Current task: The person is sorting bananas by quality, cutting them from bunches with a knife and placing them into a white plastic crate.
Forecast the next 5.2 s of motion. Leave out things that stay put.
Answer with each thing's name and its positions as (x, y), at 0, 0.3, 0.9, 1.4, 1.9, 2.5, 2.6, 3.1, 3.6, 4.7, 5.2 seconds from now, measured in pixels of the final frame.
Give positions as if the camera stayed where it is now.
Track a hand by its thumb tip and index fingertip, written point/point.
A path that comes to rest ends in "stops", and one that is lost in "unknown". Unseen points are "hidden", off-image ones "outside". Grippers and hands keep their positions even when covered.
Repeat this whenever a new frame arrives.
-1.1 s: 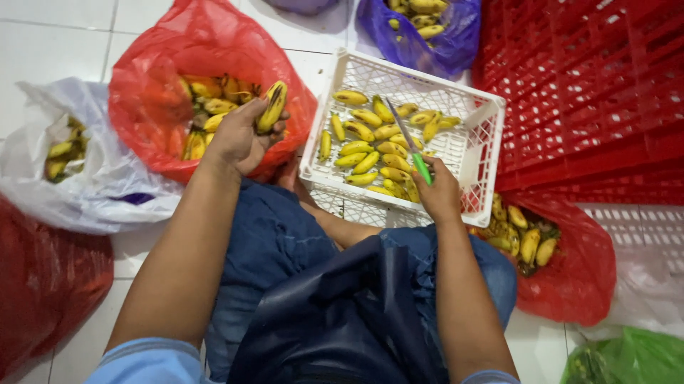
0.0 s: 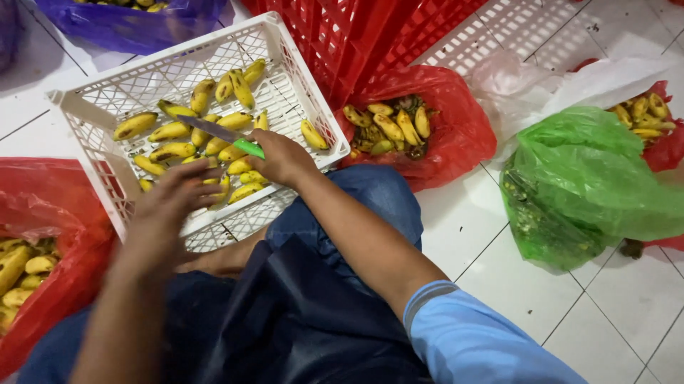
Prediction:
green-handled knife: (222, 134) (222, 141) (207, 139) (206, 143) (205, 139) (204, 139) (204, 139) (205, 139) (213, 113) (213, 118) (215, 120)
large red plastic bag of bananas: (48, 251) (48, 251) outside outside outside outside outside outside outside outside outside
pair of yellow-green bananas: hidden hidden hidden outside outside outside outside outside (100, 180) (197, 180) (197, 180)
left hand: (197, 184)/(207, 164) outside outside outside outside outside outside outside (77, 192)/(88, 171) outside (16, 327)/outside
right hand: (250, 164)/(250, 143) (254, 170)/(247, 146) (238, 160)/(238, 142) (236, 161)/(235, 143) (237, 160)/(237, 142) (236, 158)/(236, 141) (236, 158)/(235, 142) (236, 158)/(233, 141) (248, 140)/(237, 127) (238, 136)/(235, 129) (239, 136)/(236, 130)

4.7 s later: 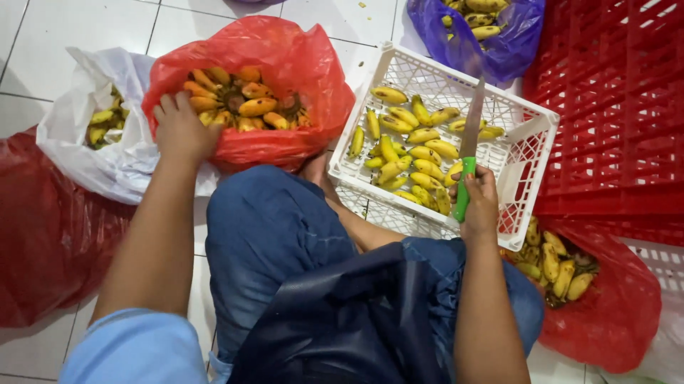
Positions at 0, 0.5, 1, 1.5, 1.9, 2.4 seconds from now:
small cluster of yellow bananas: (217, 119) (217, 124) (216, 98) (402, 134) (427, 187) (430, 184)
left hand: (220, 126)/(188, 100) (231, 139)/(199, 119) (235, 109)/(222, 101) (403, 133)/(409, 120) (430, 188)/(430, 171) (433, 186)/(434, 176)
right hand: (470, 174)/(472, 167) (469, 174)/(470, 168) (474, 174)/(475, 167) (476, 185)/(473, 177) (448, 194)/(452, 180) (449, 186)/(455, 178)

